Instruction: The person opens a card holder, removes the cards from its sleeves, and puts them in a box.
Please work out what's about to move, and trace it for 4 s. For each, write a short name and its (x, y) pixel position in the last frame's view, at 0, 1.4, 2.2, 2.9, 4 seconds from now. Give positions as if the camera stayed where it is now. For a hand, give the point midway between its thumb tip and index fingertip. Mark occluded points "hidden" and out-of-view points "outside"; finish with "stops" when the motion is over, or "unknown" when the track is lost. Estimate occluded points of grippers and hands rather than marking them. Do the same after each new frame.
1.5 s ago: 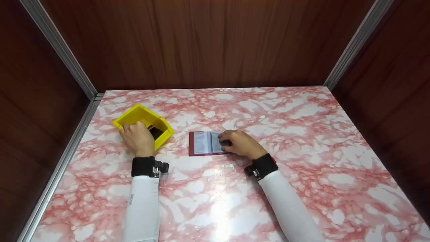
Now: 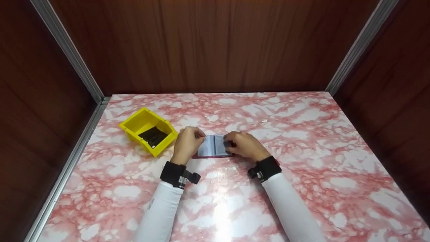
left hand: (208, 135) (208, 145) (209, 144) (203, 135) (208, 138)
right hand: (228, 144) (227, 143) (229, 139) (218, 136) (226, 139)

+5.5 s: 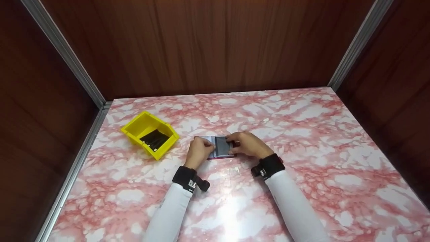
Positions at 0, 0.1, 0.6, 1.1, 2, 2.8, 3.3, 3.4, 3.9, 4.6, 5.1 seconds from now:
black VIP card: (223, 147) (223, 146) (223, 146) (222, 146) (222, 146) (220, 145) (218, 146) (217, 145) (217, 145) (217, 145) (212, 144)

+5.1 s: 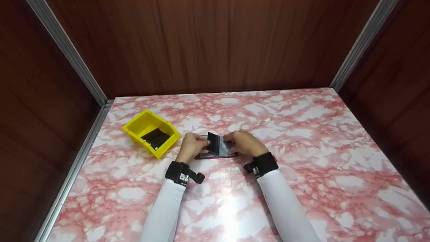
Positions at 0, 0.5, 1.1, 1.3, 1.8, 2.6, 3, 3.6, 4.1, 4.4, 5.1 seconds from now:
black VIP card: (213, 143) (211, 141) (207, 136) (203, 133) (186, 121) (152, 122) (159, 132) (159, 133) (158, 132) (157, 133) (155, 131)
left hand: (212, 140) (210, 138) (207, 132) (203, 130) (185, 117) (150, 123) (152, 128) (154, 129) (153, 129) (153, 131) (150, 127)

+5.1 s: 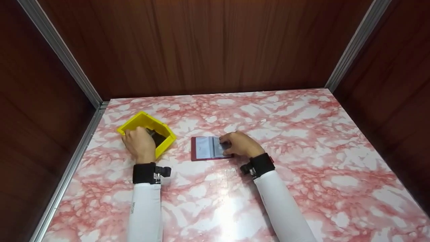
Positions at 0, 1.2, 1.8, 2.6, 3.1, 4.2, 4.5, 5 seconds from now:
left hand: (145, 129) (205, 142) (209, 147) (208, 148) (206, 144) (201, 142) (203, 143) (220, 147)
right hand: (225, 146) (228, 146) (228, 145) (225, 141) (225, 136) (210, 152) (212, 151) (228, 140)

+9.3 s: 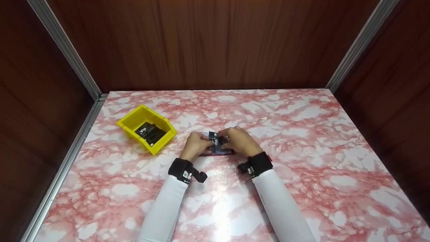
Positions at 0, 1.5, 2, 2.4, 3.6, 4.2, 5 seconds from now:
black VIP card: (214, 141) (207, 139) (186, 129) (158, 118) (159, 130) (159, 130) hidden
left hand: (215, 140) (207, 135) (186, 123) (157, 114) (151, 124) (152, 126) (160, 117)

